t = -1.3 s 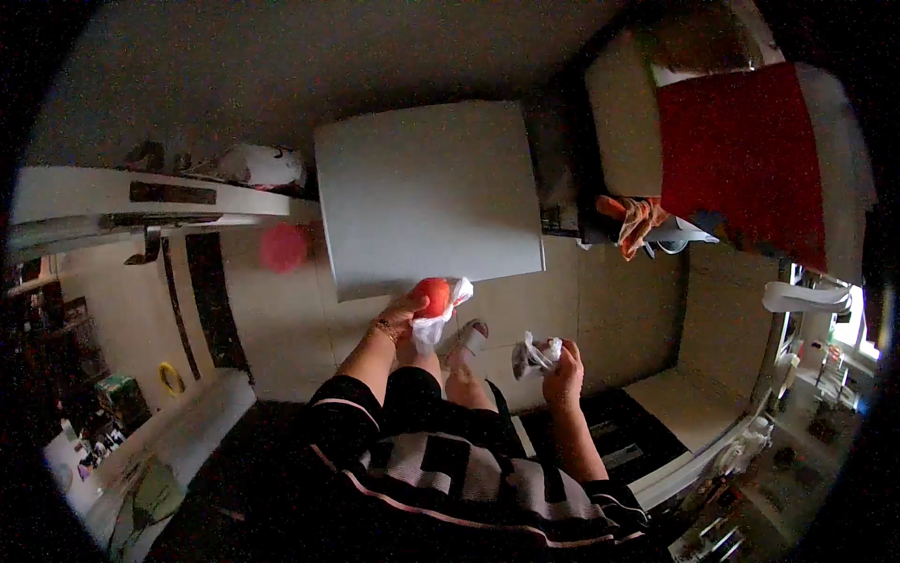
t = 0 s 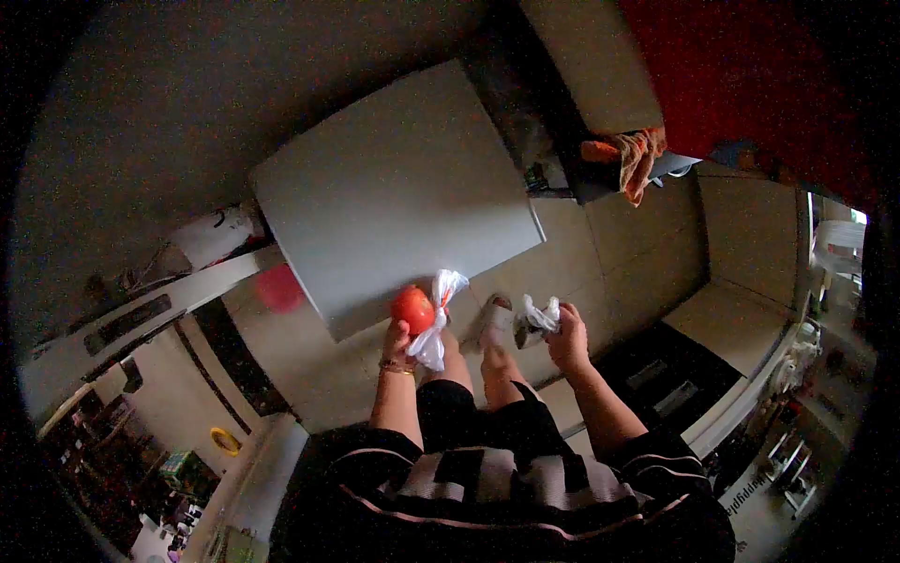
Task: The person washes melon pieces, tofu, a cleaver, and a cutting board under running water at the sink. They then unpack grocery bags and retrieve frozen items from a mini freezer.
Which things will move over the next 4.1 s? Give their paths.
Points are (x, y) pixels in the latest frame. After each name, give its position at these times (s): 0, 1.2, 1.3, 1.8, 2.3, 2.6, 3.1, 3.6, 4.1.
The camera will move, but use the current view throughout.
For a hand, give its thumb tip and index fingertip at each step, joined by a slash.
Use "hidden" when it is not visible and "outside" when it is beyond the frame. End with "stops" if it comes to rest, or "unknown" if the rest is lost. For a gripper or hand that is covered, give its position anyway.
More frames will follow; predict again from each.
red tomato with knotted white plastic bag: (422, 312) (335, 293) (333, 297) (384, 319) (406, 319) (403, 309) (385, 247) (395, 257) (764, 464)
small knotted plastic bag of dark food: (534, 321) (464, 213) (457, 216) hidden hidden hidden hidden hidden hidden
mini freezer door: hidden (453, 267) (453, 267) (486, 265) hidden hidden hidden hidden hidden
red and white grocery tote bag: (752, 84) (752, 84) (752, 84) (752, 84) (752, 84) (752, 84) (752, 84) (752, 84) (781, 49)
left hand: (400, 326)/(417, 294) (310, 341)/(363, 226) (306, 338)/(364, 235) (375, 339)/(400, 292) (408, 315)/(411, 307) (414, 311)/(403, 290) (404, 262)/(379, 233) (422, 273)/(386, 233) unknown
right hand: (550, 328)/(551, 312) (488, 191)/(477, 192) (474, 182)/(464, 180) (542, 258)/(525, 253) (495, 259)/(497, 266) (495, 274)/(497, 280) (577, 395)/(577, 396) (605, 405)/(610, 399) unknown

